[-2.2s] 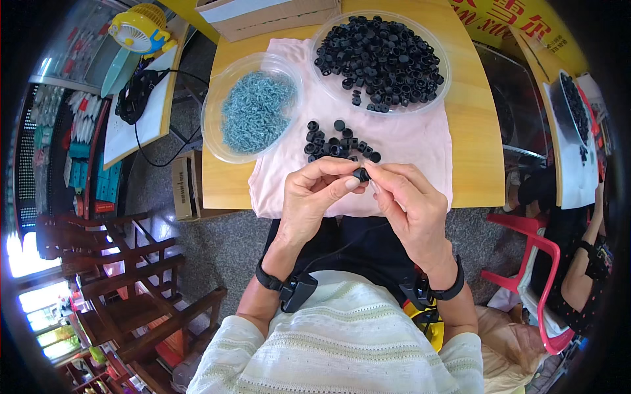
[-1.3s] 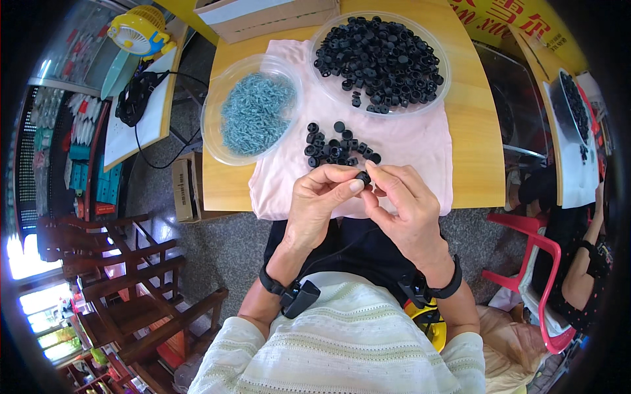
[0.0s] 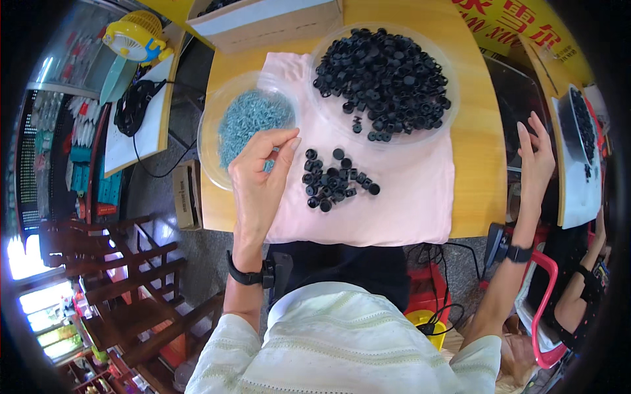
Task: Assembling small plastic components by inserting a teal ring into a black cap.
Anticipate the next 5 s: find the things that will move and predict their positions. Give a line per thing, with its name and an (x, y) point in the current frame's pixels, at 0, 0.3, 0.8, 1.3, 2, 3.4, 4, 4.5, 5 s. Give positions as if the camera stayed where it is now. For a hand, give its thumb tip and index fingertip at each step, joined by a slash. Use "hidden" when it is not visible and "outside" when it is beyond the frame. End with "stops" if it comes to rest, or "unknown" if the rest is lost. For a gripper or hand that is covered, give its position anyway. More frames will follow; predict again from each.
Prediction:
small black plastic insert: hidden hidden hidden hidden (340, 194) (334, 235) (321, 239) (333, 225) (345, 220)
left hand: (292, 144)/(294, 133) (324, 159)/(329, 147) (326, 190)/(329, 178) (324, 207)/(322, 197) (324, 205)/(326, 196) (318, 241)/(331, 223) (307, 235)/(320, 223) (321, 228)/(317, 192) (331, 224)/(331, 196)
right hand: (524, 124)/(532, 117) (438, 169)/(436, 157) (372, 195)/(376, 179) (347, 193)/(342, 179) (357, 201)/(354, 190) (344, 247)/(343, 241) (332, 252)/(331, 244) (340, 241)/(343, 227) (352, 226)/(351, 213)

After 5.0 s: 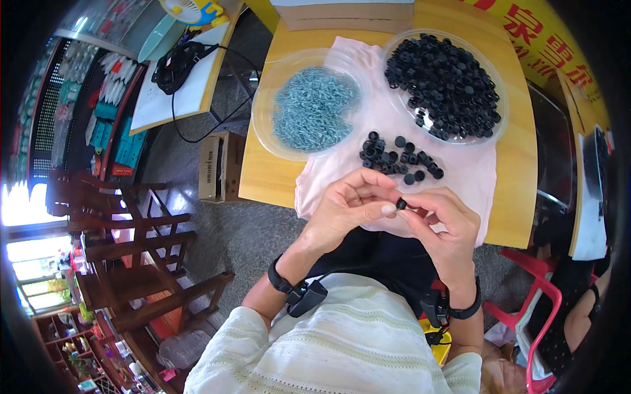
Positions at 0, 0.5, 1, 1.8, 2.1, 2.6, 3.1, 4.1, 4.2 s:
small black plastic insert: (401, 204) (412, 197) (413, 191) (414, 187) (413, 187) (413, 188) (413, 185) (424, 193) (424, 194)
left hand: (384, 207)/(387, 180) (334, 139)/(335, 128) (311, 122)/(313, 122) (301, 113)/(307, 110) (302, 116)/(309, 110) (306, 118)/(310, 110) (308, 113)/(312, 112) (389, 185)/(395, 178) (391, 187)/(396, 178)
right hand: (406, 211)/(410, 197) (415, 205)/(418, 195) (416, 201)/(419, 189) (415, 197)/(418, 187) (415, 197)/(418, 187) (415, 197)/(418, 187) (415, 195)/(418, 186) (427, 205)/(429, 188) (428, 205)/(429, 189)

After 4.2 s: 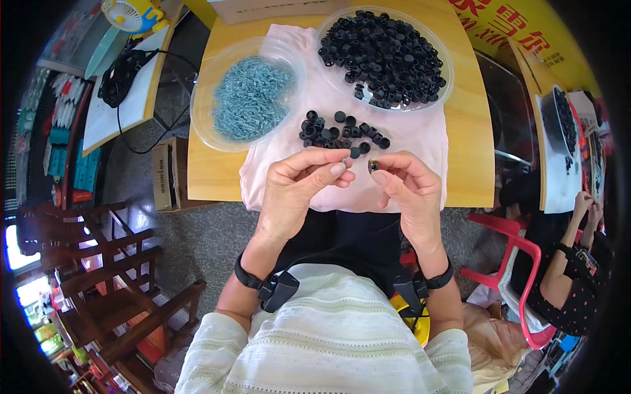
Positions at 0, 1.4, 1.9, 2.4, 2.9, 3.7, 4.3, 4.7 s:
small black plastic insert: (373, 166) (376, 172) (356, 172) (354, 176) (369, 162) (367, 186) (378, 177) (369, 170)
round black plastic cap: (303, 158) (303, 158) (303, 158) (303, 158) (303, 158) (346, 173) (354, 171) (344, 173)
small teal spring: (346, 160) (371, 174) (348, 174) (346, 177) (351, 180) (359, 186) (368, 179) (359, 170)
left hand: (336, 164)/(341, 155) (355, 180)/(365, 167) (341, 175)/(345, 160) (338, 178)/(343, 164) (289, 161)/(290, 149) (343, 186)/(343, 153) (349, 184)/(348, 159) (334, 180)/(335, 163)
right hand: (378, 177)/(377, 161) (381, 180)/(378, 164) (361, 182)/(367, 169) (359, 184)/(363, 172) (373, 171)/(371, 160) (371, 196)/(368, 176) (380, 188)/(379, 166) (373, 183)/(374, 164)

